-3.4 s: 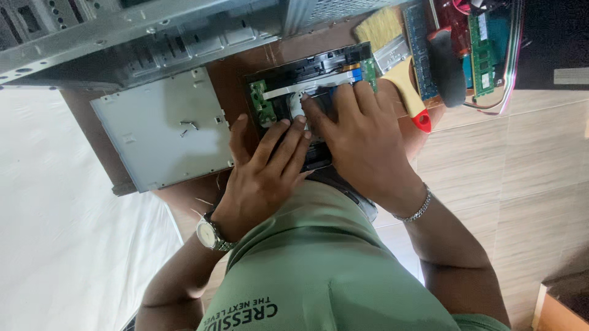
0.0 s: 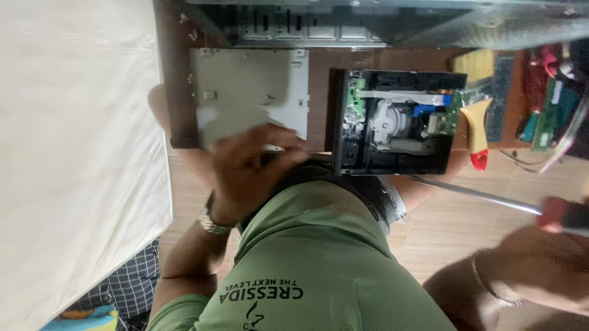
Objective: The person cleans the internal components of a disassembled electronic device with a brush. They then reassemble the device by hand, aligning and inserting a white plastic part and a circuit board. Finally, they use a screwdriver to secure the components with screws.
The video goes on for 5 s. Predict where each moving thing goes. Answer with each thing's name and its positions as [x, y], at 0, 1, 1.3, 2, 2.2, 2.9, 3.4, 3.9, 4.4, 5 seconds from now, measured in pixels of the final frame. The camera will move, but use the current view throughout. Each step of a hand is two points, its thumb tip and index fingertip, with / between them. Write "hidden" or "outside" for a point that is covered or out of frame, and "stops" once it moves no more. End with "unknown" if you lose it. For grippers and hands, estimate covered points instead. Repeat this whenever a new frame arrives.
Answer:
black and red screwdriver: [550, 214] [522, 221] [507, 208] [548, 150] [546, 146] [535, 158] [510, 150] [498, 148] [492, 146] [474, 146]
small silver screw: hidden [380, 177] [380, 174] [404, 134] [398, 135] [406, 140] [404, 133] [396, 132] stops
left hand: [304, 155]/[293, 141] [379, 174]/[376, 167] [379, 166]/[376, 167] [409, 132]/[407, 124] [401, 133]/[395, 127] [398, 154]/[385, 124] [385, 146]/[378, 124] [382, 137]/[375, 125] [380, 142]/[381, 119] [383, 138]/[378, 120]
right hand: outside/[569, 216] [538, 209]/[583, 265] [481, 259]/[465, 197] [566, 155]/[568, 140] [555, 148]/[532, 146] [532, 157]/[547, 152] [495, 156]/[587, 146] [463, 151]/outside [460, 151]/outside [445, 155]/[583, 138]

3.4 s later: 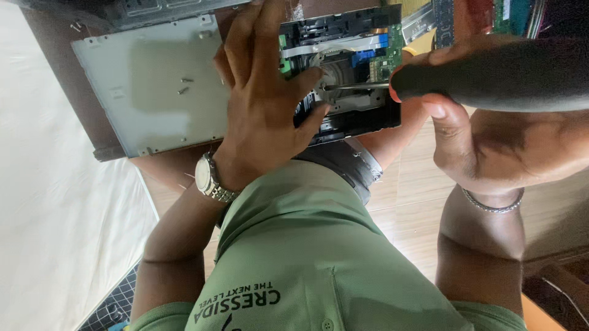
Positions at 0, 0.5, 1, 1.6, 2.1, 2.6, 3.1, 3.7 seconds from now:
black and red screwdriver: [442, 80] [429, 82] [422, 81] [401, 85] [379, 104] [385, 91] [409, 143] [402, 168]
open black optical drive: [336, 77] [337, 77] [336, 76] [335, 76] [330, 81] [337, 90] [346, 82] [345, 77]
small silver screw: [327, 87] [318, 88] [316, 88] [314, 89] hidden hidden hidden hidden
left hand: [331, 106]/[315, 84] [324, 97]/[310, 85] [323, 104]/[314, 76] [326, 98]/[313, 79] [326, 95]/[311, 85] [337, 177]/[304, 55] [339, 136]/[323, 63] [332, 123]/[332, 77]
right hand: [431, 92]/[526, 55] [404, 94]/[581, 40] [401, 94]/[572, 31] [382, 103]/[514, 44] [354, 109]/[449, 69] [351, 100]/[445, 59] [368, 137]/[487, 152] [451, 215]/[399, 143]

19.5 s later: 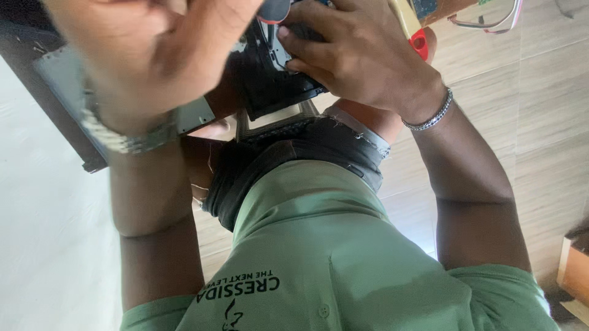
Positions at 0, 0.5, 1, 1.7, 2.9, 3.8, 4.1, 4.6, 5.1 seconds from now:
black and red screwdriver: hidden [278, 36] [248, 40] outside hidden outside [263, 16] [283, 21] outside
open black optical drive: [290, 53] [295, 37] stops

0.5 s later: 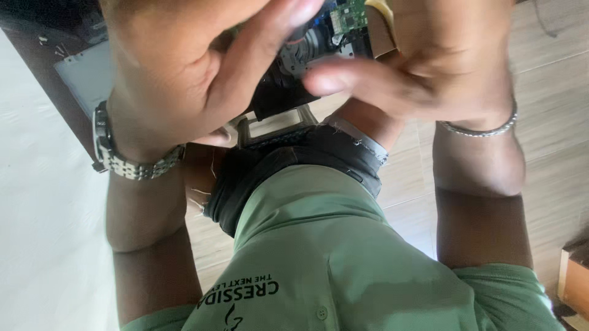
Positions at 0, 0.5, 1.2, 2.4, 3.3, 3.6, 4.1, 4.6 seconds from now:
black and red screwdriver: [293, 32] [273, 28] outside hidden outside [287, 8] [302, 14] outside

